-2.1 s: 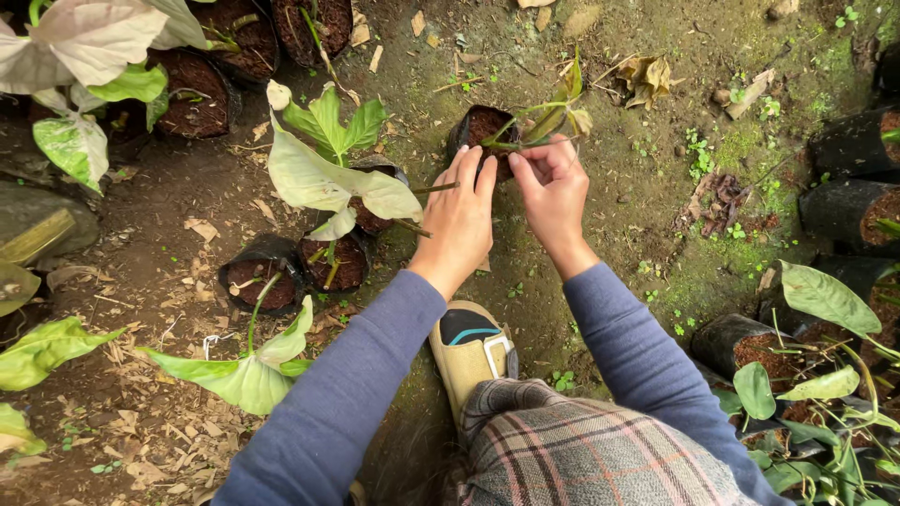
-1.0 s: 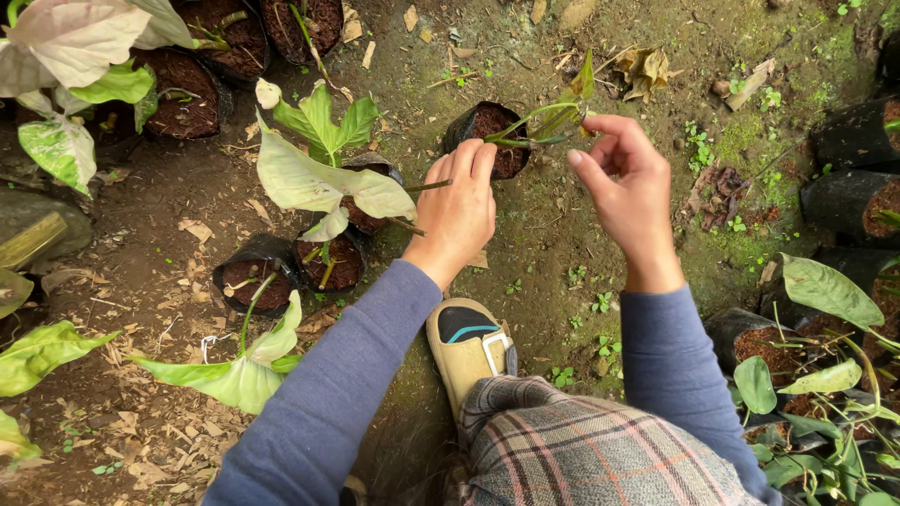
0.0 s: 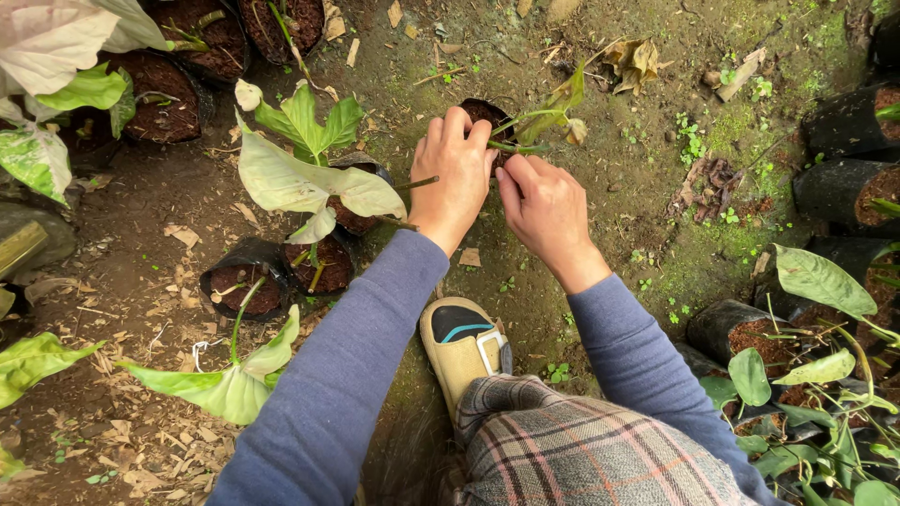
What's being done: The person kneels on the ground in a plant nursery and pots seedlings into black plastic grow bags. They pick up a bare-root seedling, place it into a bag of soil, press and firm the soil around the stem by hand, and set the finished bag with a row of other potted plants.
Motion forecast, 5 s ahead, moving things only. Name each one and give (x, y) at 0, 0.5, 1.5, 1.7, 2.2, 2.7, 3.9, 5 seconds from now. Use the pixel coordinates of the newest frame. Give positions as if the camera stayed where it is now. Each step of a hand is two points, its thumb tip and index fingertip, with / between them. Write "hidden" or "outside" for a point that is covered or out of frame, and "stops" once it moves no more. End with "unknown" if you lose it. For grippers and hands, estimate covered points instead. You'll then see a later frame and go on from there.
black grow bag with small yellowish-leaved seedling: (482, 132) (483, 136) (471, 139) (471, 142) (482, 136) (419, 117) (435, 134) (435, 134)
black grow bag with long-stemmed green seedling: (284, 24) (284, 24) (284, 24) (284, 24) (284, 24) (284, 24) (284, 24) (74, 504)
left hand: (492, 155)/(483, 138) (490, 151)/(479, 141) (455, 123)/(434, 124) (460, 135)/(437, 131) (491, 193)/(462, 174) (442, 191)/(437, 167) (175, 212)/(167, 195) (193, 390)/(206, 307)
right hand: (500, 172)/(513, 180) (524, 192)/(530, 193) (476, 150)/(503, 127) (471, 151)/(502, 139) (496, 142)/(504, 114) (439, 130)/(448, 83) outside (343, 320)/(354, 329)

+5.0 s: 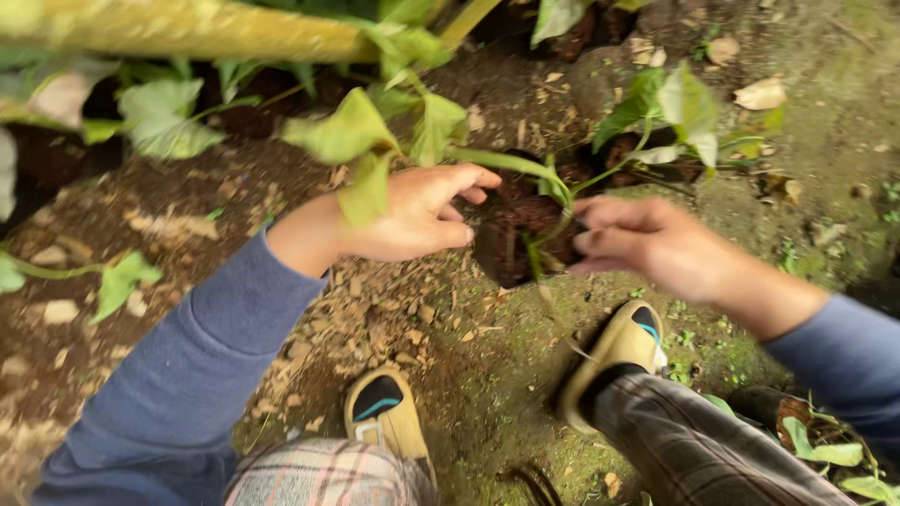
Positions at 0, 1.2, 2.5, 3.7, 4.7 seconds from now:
black grow bag with long-stemmed green seedling: (523, 232) (421, 246) (421, 253) stops
left hand: (463, 232)/(491, 180) (409, 234)/(401, 212) (411, 235)/(407, 214) (399, 264)/(380, 259) (394, 256)/(394, 246)
right hand: (590, 243)/(585, 255) (440, 247)/(450, 249) (447, 240)/(452, 234) (438, 260)/(439, 246) (444, 290)/(449, 285)

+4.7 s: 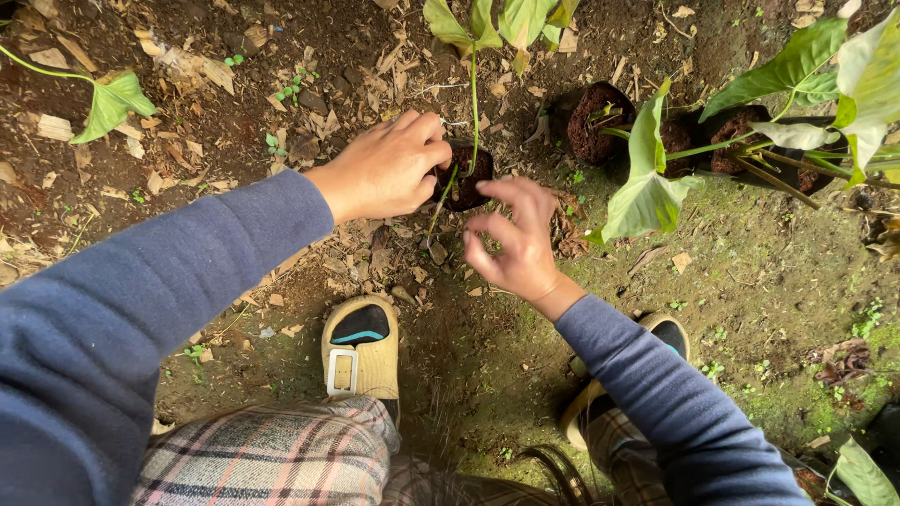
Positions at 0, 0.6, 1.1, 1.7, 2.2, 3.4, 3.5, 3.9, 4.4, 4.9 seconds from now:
black grow bag with long-stemmed green seedling: (461, 177) (460, 176) (468, 163) (526, 170) (548, 174) stops
crumpled black grow bag with small cutting: hidden hidden hidden outside outside outside outside outside (834, 36) (768, 41)
left hand: (429, 179)/(432, 168) (444, 162)/(436, 134) (451, 148)/(446, 129) (483, 144)/(492, 154) (495, 142)/(499, 90) (644, 128)/(613, 98) (646, 123)/(616, 95) (784, 42)/outside (715, 49)/outside (705, 53)/outside
right hand: (471, 233)/(479, 229) (483, 203)/(492, 195) (463, 202)/(474, 159) (515, 188)/(540, 142) (619, 288)/(616, 238) outside outside outside (861, 97)/outside (813, 110)/(849, 88)

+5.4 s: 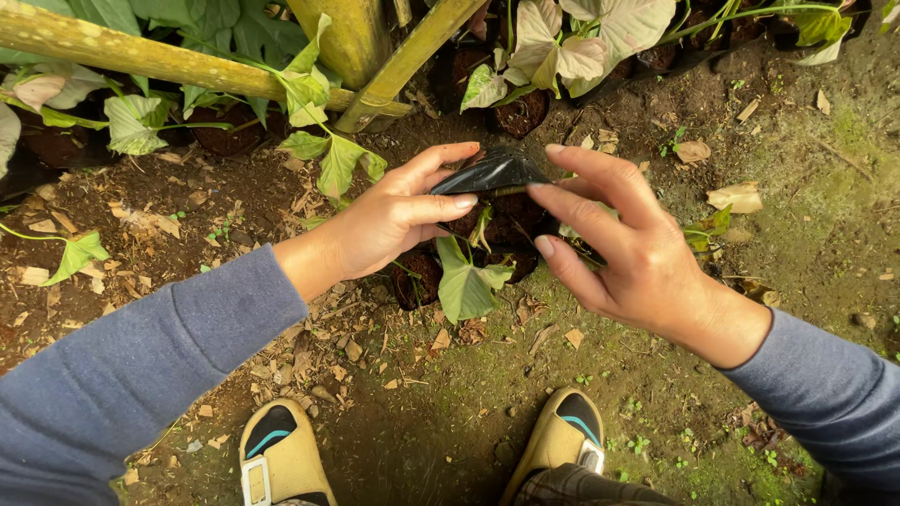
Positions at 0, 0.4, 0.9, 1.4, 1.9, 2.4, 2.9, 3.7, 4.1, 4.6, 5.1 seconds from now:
crumpled black grow bag with small cutting: (502, 197) (494, 198) (461, 197) (421, 211) (388, 303) (375, 290) (363, 295) stops
black grow bag with leafless stem stub: (520, 111) (520, 111) (520, 111) (520, 111) (520, 111) (520, 111) (520, 111) (534, 129) (558, 151) (491, 145) (492, 183)
left hand: (465, 203)/(481, 151) (463, 204)/(479, 154) (427, 200)/(437, 154) (399, 217)/(413, 178) (369, 301)/(368, 284) (360, 283)/(361, 264) (428, 258)/(408, 251) (475, 228)/(452, 214) (473, 213)/(453, 198) (488, 176)/(475, 98) (485, 219)/(475, 118)
right hand: (544, 240)/(539, 191) (536, 242)/(523, 196) (514, 249)/(501, 195) (463, 289)/(450, 215) (495, 265)/(482, 232) (502, 278)/(490, 243) (622, 121)/(628, 122) (562, 124)/(562, 135) (599, 136)/(603, 147) (558, 146)/(549, 165) (528, 198)/(516, 164)

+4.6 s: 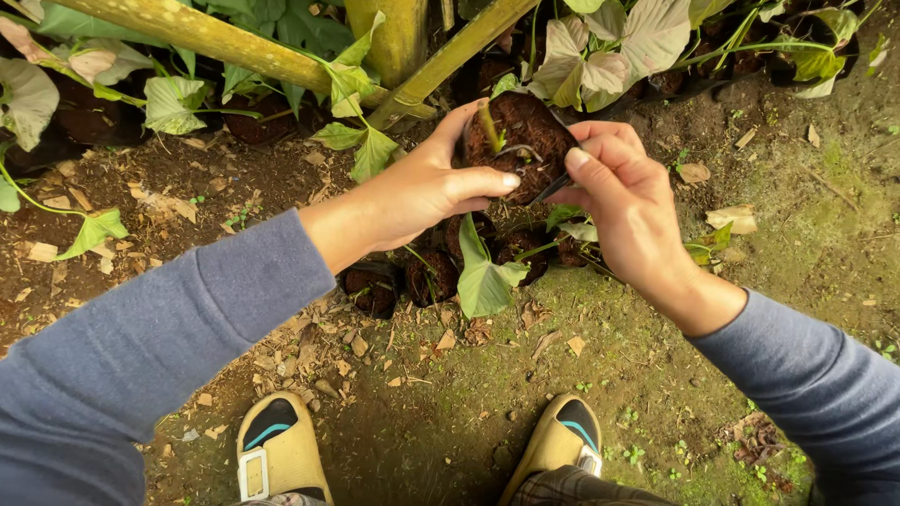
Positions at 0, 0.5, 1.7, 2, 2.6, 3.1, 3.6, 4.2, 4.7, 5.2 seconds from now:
black grow bag with leafless stem stub: (516, 149) (517, 184) (523, 193) (521, 197) (515, 212) (511, 210) (527, 206) (521, 199) (520, 202) (529, 187)
left hand: (510, 179)/(497, 107) (504, 219)/(497, 125) (504, 221)/(515, 146) (503, 220)/(515, 148) (500, 163)/(535, 174) (492, 160)/(530, 177) (495, 156)/(534, 171) (495, 162)/(516, 149) (496, 172)/(516, 149) (500, 181)/(508, 141)
right hand: (576, 155)/(566, 173) (547, 201)/(540, 168) (554, 201)/(551, 183) (549, 204)/(549, 185) (542, 222)/(541, 203) (561, 209)/(559, 196) (593, 152)/(589, 103) (566, 181)/(535, 156) (562, 185)/(535, 159) (574, 172)/(538, 153)

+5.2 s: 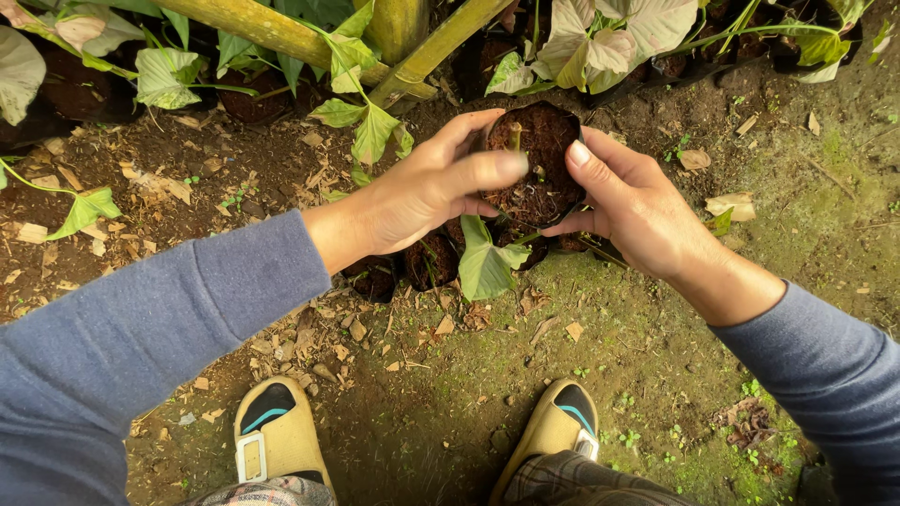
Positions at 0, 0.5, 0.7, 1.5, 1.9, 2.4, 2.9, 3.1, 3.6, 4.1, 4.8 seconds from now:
black grow bag with leafless stem stub: (532, 166) (520, 186) (522, 193) (516, 200) (509, 208) (507, 202) (505, 200) (506, 205) (509, 205) (495, 176) (461, 183)
left hand: (503, 158)/(510, 120) (505, 206)/(513, 124) (504, 208)/(515, 132) (491, 176)/(500, 149) (489, 169)/(493, 144) (487, 164)/(498, 139) (486, 163)/(497, 135) (488, 168)/(500, 140) (490, 166)/(499, 143) (471, 150)/(487, 132) (433, 171)/(455, 135)
right hand: (577, 151)/(541, 133) (561, 165)/(550, 134) (549, 172)/(552, 129) (556, 163)/(561, 163) (539, 176)/(544, 175) (539, 164)/(542, 163) (535, 165)/(536, 153) (521, 170)/(529, 155) (513, 171)/(532, 158) (529, 170)/(524, 147) (516, 189)/(508, 151)

